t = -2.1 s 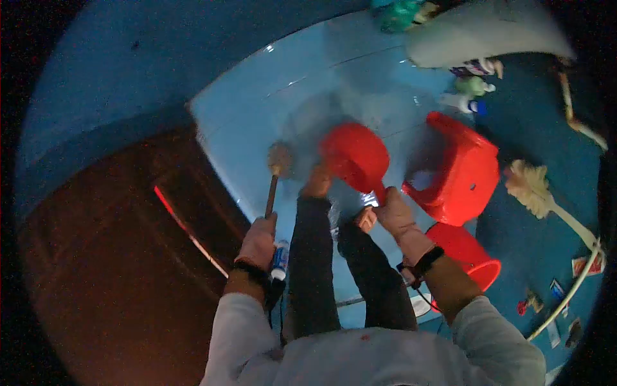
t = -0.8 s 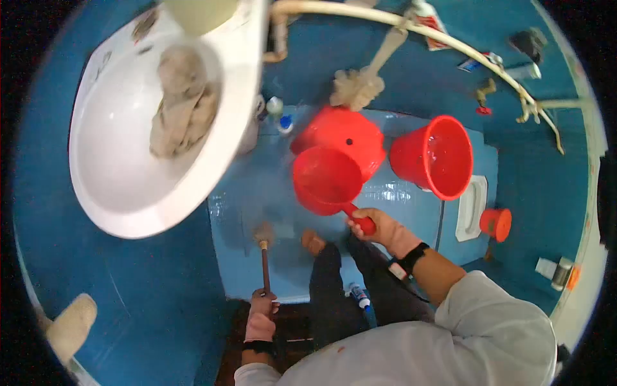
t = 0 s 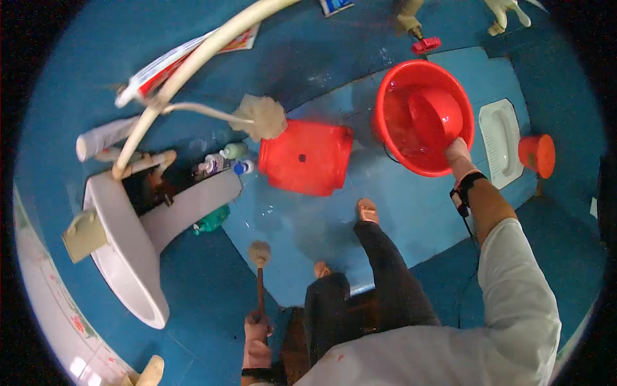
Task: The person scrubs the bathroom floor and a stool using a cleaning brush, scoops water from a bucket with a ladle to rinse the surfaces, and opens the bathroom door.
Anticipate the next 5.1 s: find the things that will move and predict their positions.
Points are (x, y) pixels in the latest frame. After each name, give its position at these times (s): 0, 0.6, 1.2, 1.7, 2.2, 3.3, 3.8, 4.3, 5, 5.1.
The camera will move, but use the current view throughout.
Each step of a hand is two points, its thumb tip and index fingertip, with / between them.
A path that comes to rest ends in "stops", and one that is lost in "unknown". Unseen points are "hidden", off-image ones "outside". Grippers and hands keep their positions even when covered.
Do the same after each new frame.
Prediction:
red plastic ladle: (435, 117) (414, 118) (455, 240) (484, 362) outside outside outside outside (391, 343) (410, 332)
long-handled cleaning brush: (260, 282) (260, 273) (245, 279) (256, 270) (266, 262) (287, 222) (263, 246) (281, 231) (278, 229) (276, 225)
left hand: (266, 316)/(262, 313) (249, 312)/(247, 310) (255, 253)/(252, 248) (272, 269)/(268, 264) (232, 279)/(231, 276) (256, 240)/(253, 241) (233, 269)/(233, 268) (244, 256)/(245, 248) (242, 257)/(241, 249) (236, 253)/(235, 245)
right hand: (450, 148)/(450, 148) (422, 147)/(422, 150) (403, 300)/(404, 298) (472, 374)/(464, 372) outside outside outside outside (381, 350)/(388, 349) (397, 335)/(401, 335)

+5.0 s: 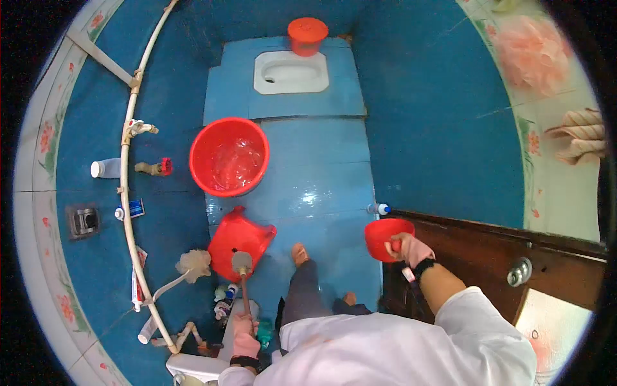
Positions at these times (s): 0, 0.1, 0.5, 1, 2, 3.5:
red plastic ladle: (388, 237) (384, 217) (416, 139) (249, 134) (207, 165) (256, 174)
long-handled cleaning brush: (244, 286) (244, 286) (237, 290) (252, 283) (302, 295) (288, 323)
left hand: (249, 315)/(247, 313) (248, 317)/(244, 315) (244, 321)/(240, 319) (274, 316)/(267, 317) (328, 322)/(323, 324) (313, 342)/(313, 344)
right hand: (391, 249)/(395, 241) (381, 230)/(386, 225) (400, 168)/(405, 170) (279, 149)/(283, 149) (236, 168)/(239, 165) (295, 186)/(302, 187)

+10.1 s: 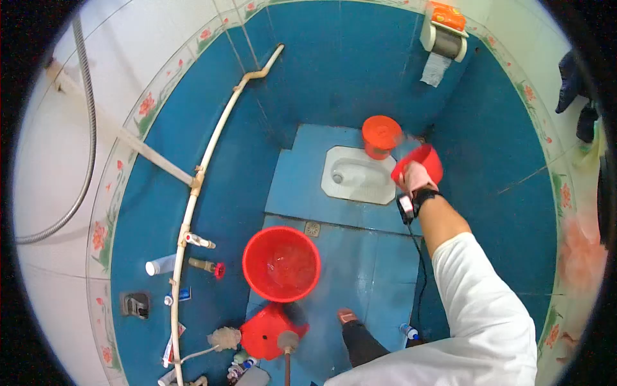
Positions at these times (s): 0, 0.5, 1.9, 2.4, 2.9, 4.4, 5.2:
red plastic ladle: hidden (313, 215) hidden hidden (280, 10) (332, 57) (421, 122)
long-handled cleaning brush: hidden (295, 377) hidden hidden hidden (332, 235) (285, 295)

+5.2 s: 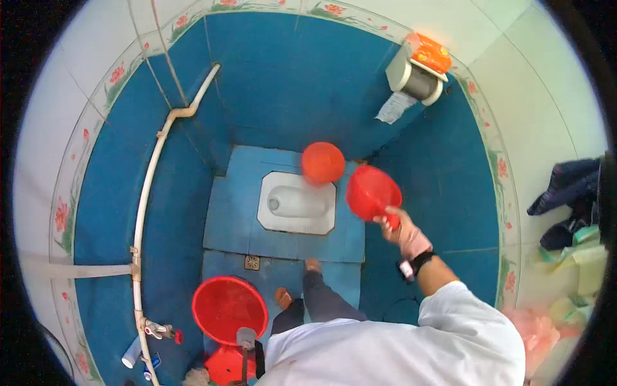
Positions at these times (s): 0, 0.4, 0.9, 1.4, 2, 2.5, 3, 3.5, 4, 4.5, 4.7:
red plastic ladle: (373, 194) (372, 281) (436, 179) (405, 265) (366, 161) (332, 201) (315, 233) (304, 240) (319, 308) (230, 318) (220, 305)
long-handled cleaning brush: (245, 357) (242, 348) (238, 345) (242, 350) (235, 360) (243, 366) (242, 375) outside outside outside outside
left hand: (228, 367)/(226, 369) (239, 350)/(236, 352) (248, 358)/(243, 359) (234, 364)/(230, 365) outside outside outside outside outside outside outside
right hand: (388, 207)/(378, 217) (386, 273)/(383, 276) (454, 202)/(436, 202) (416, 284)/(405, 286) (354, 181)/(353, 181) (358, 222)/(349, 224) (308, 259)/(311, 254) (313, 260)/(314, 259) (342, 325)/(342, 323) (254, 328)/(256, 323) (243, 309)/(244, 304)

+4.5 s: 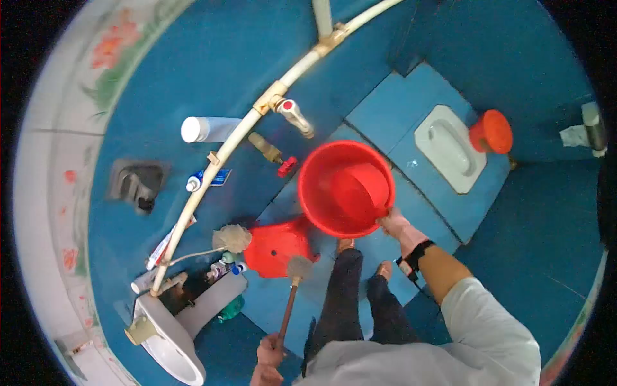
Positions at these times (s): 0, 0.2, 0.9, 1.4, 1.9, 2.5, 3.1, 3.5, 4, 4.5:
red plastic ladle: (360, 192) (343, 176) (355, 178) (413, 176) (445, 135) (367, 333) (229, 367) (193, 370) (192, 363) (304, 317)
long-handled cleaning brush: (291, 297) (282, 302) (279, 311) (270, 310) (274, 348) (268, 361) (258, 359) (259, 358) (263, 355) (256, 362)
left hand: (281, 340)/(278, 338) (272, 345)/(269, 343) (272, 348)/(269, 347) (272, 348)/(269, 346) (282, 375)/(279, 373) (275, 382)/(275, 380) (265, 378)/(264, 377) (266, 375)/(269, 376) (271, 372)/(272, 372) (263, 378)/(265, 378)
right hand: (380, 221)/(383, 217) (368, 196)/(371, 191) (382, 220)/(376, 223) (442, 242)/(440, 242) (525, 224)/(480, 236) (438, 377)/(447, 350) outside outside outside (292, 318)/(303, 311)

